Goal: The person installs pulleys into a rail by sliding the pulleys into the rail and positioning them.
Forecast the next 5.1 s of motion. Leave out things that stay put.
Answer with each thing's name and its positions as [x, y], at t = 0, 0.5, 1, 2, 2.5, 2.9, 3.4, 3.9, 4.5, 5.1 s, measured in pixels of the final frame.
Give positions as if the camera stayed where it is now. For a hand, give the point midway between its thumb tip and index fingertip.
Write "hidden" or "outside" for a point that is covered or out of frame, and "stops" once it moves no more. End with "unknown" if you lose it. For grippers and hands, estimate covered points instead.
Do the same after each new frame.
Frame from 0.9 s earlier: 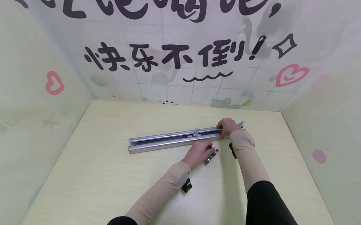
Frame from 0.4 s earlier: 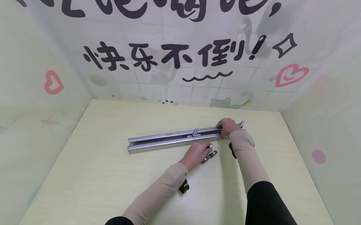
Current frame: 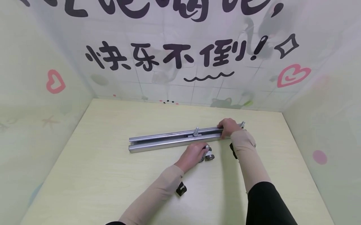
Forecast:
metal four-wheel pulley with bolt: [207, 154] [204, 156] [203, 156] [203, 156] [194, 155] [177, 155] [156, 157] [135, 158] [121, 157] [114, 153]
left hand: [203, 148] [199, 151] [200, 153] [199, 153] [189, 151] [171, 151] [149, 152] [127, 152] [111, 150] [104, 147]

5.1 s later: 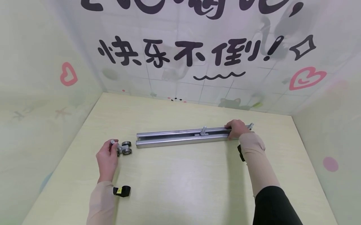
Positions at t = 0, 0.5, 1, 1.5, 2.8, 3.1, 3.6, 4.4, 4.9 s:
metal four-wheel pulley with bolt: [122, 148] [124, 142] [128, 139] [129, 140] [137, 139] [140, 138] [145, 137] stops
left hand: [112, 141] [114, 135] [120, 132] [120, 133] [131, 132] [134, 132] [140, 131] stops

